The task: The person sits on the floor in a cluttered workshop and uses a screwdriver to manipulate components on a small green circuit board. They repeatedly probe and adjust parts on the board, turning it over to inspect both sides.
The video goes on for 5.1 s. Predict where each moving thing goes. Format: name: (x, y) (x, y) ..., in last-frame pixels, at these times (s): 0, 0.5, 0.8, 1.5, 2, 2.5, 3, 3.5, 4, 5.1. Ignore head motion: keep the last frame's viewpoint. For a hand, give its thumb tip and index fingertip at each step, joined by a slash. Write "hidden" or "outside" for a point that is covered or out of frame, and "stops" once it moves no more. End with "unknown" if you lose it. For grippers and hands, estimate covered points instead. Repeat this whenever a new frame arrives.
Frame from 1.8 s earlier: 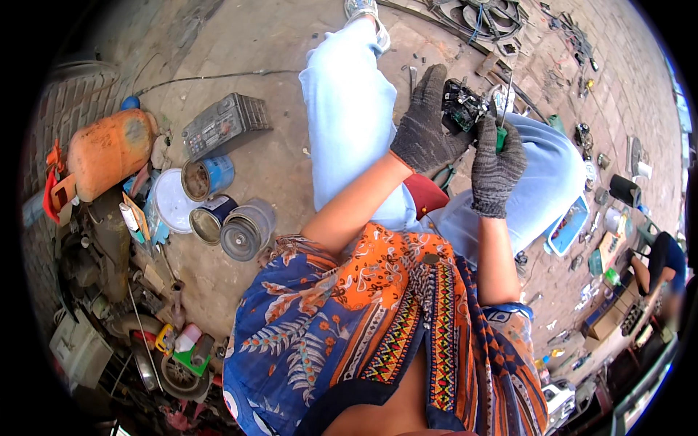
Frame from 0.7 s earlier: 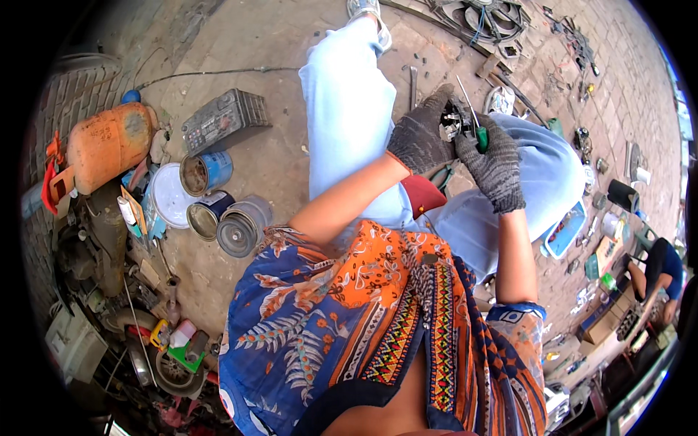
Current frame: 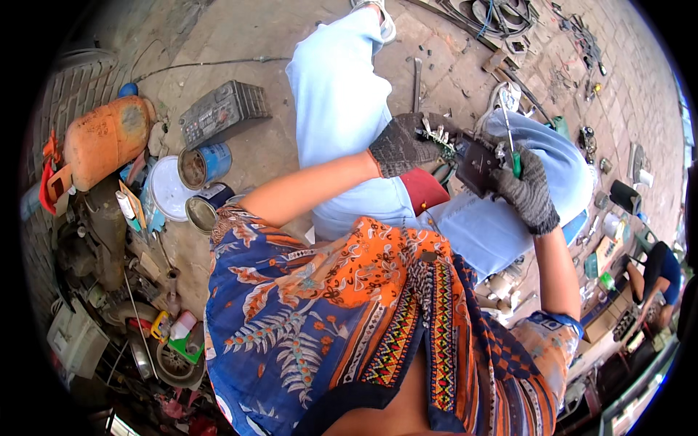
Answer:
small green circuit board: (438, 136) (442, 118) (432, 104) (436, 109) (428, 105) (401, 99) (440, 123) (483, 116) (496, 116) (498, 142)
green-handled screwdriver: (513, 148) (521, 124) (520, 120) (523, 150) (527, 153) (518, 84) (475, 110) (535, 133) (540, 138) (542, 134)
dark plastic cover: (478, 166) (488, 142) (483, 132) (491, 149) (486, 151) (481, 82) (482, 122) stops
left hand: (443, 151)/(454, 126) (425, 109)/(446, 106) (421, 109)/(433, 97) (435, 124)/(440, 103) (440, 126)/(435, 106) (397, 113)/(398, 87) (433, 124)/(447, 96) (441, 125)/(449, 91) (462, 170)/(465, 120) (452, 157)/(459, 136)
right hand: (494, 164)/(493, 145) (512, 144)/(508, 141) (507, 140)/(504, 137) (495, 158)/(495, 145) (497, 157)/(505, 133) (490, 82)/(505, 86) (456, 127)/(450, 127) (500, 136)/(502, 124) (508, 140)/(508, 123) (482, 150)/(495, 134)

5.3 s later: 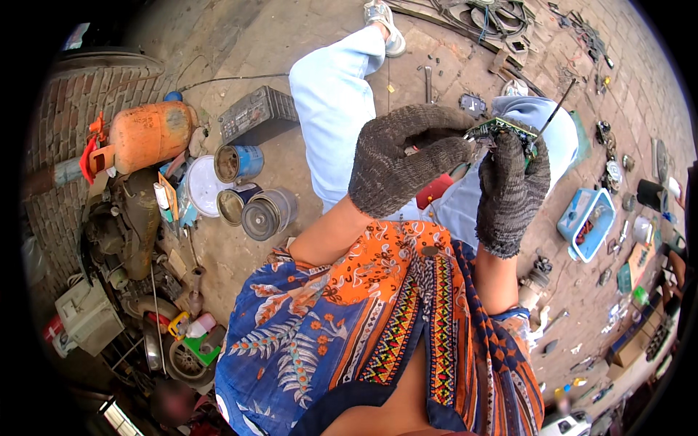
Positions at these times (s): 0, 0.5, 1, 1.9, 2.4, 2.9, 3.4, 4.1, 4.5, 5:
small green circuit board: (503, 132) (501, 135) (498, 141) (493, 137) (493, 126) (493, 128) (468, 113) (431, 89) (410, 86) (401, 83)
green-handled screwdriver: (549, 121) (545, 121) (551, 130) (544, 131) (533, 122) (535, 123) (505, 116) (442, 112) (431, 107) (414, 105)
left hand: (456, 144)/(459, 125) (450, 136)/(456, 124) (482, 183)/(486, 128) (449, 147)/(449, 122) (461, 147)/(462, 118) (465, 145)/(474, 114) (454, 127)/(456, 102) (409, 99)/(413, 86) (400, 99)/(394, 79) (389, 94)/(387, 77)
right hand: (490, 143)/(503, 125) (485, 161)/(508, 124) (487, 147)/(504, 128) (487, 146)/(490, 136) (477, 147)/(492, 129) (478, 142)/(493, 125) (468, 149)/(471, 121) (462, 163)/(461, 136) (445, 161)/(447, 128) (437, 154)/(432, 124)

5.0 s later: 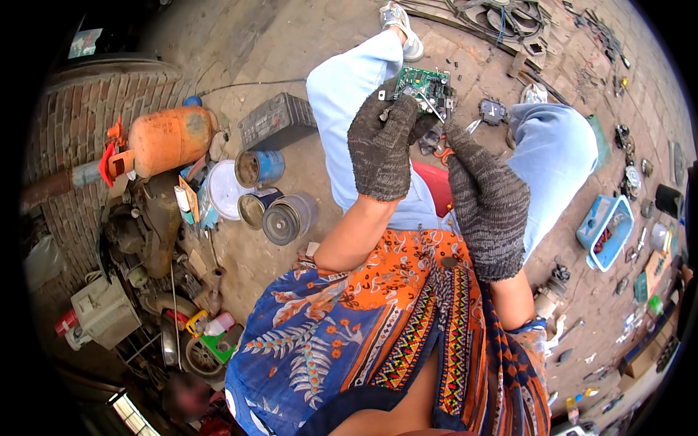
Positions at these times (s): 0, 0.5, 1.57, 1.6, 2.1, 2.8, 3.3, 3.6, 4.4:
small green circuit board: (422, 90) (420, 88) (400, 80) (399, 80) (386, 83) (392, 91) (392, 87) (389, 89) outside
green-handled screwdriver: (436, 113) (433, 112) (414, 108) (413, 107) (414, 99) (422, 117) (415, 110) (417, 120) (452, 87)
left hand: (410, 102)/(408, 83) (406, 100)/(401, 82) (384, 98)/(379, 77) (385, 98)/(380, 77) (380, 107)/(366, 83) (380, 115)/(368, 84) (397, 116)/(374, 85) (393, 120)/(370, 86) outside
right hand: (459, 164)/(455, 133) (451, 162)/(449, 133) (447, 161)/(437, 128) (447, 162)/(437, 130) (440, 155)/(434, 124) (471, 182)/(452, 137) (452, 174)/(443, 139) (458, 186)/(440, 140) (475, 130)/(475, 105)

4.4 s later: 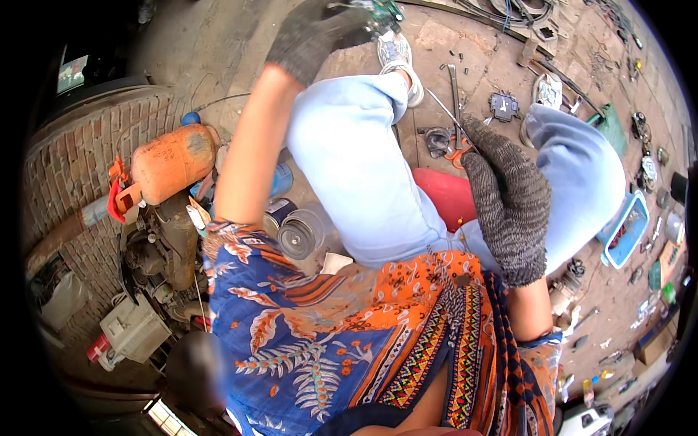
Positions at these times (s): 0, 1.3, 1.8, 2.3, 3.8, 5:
small green circuit board: (377, 13) (439, 72) (435, 65) stops
left hand: (363, 9)/outside (436, 57)/(434, 55) (435, 92)/(434, 96) (441, 96)/(438, 98) (448, 97)/(442, 101) (447, 90)/(442, 94)
right hand: (475, 163)/(476, 134) (449, 103)/(450, 95) (444, 100)/(445, 88) (447, 99)/(449, 94) (445, 97)/(448, 91) (446, 93)/(451, 90)

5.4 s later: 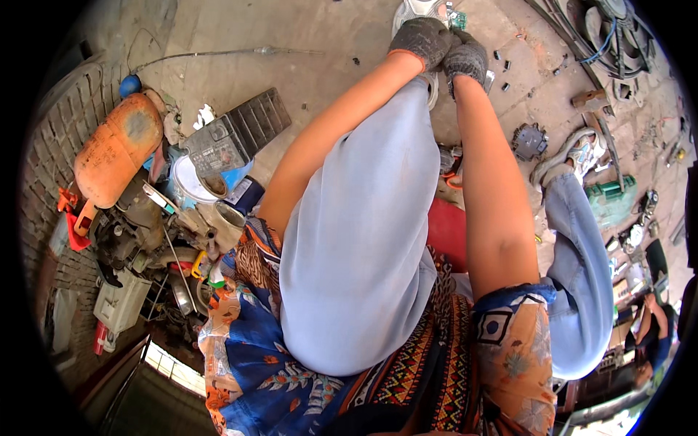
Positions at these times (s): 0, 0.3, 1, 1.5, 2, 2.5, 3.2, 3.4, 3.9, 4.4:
left hand: (451, 37)/(441, 39) (449, 34)/(442, 36) (448, 34)/(441, 35) (451, 33)/(444, 33) (447, 32)/(443, 34) (446, 27)/(443, 29) (442, 31)/(440, 28) stops

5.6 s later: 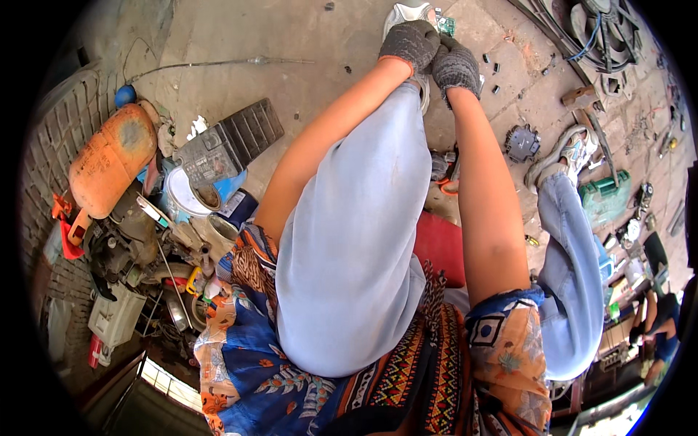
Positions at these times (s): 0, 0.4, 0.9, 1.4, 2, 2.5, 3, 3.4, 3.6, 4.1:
right hand: (435, 41)/(441, 36) (440, 37)/(442, 31) (442, 40)/(444, 34) (438, 40)/(442, 33) (432, 42)/(438, 34) (435, 36)/(440, 29) (442, 42)/(444, 36) (440, 39)/(441, 31) (440, 41)/(441, 33) (459, 37)/(466, 28)

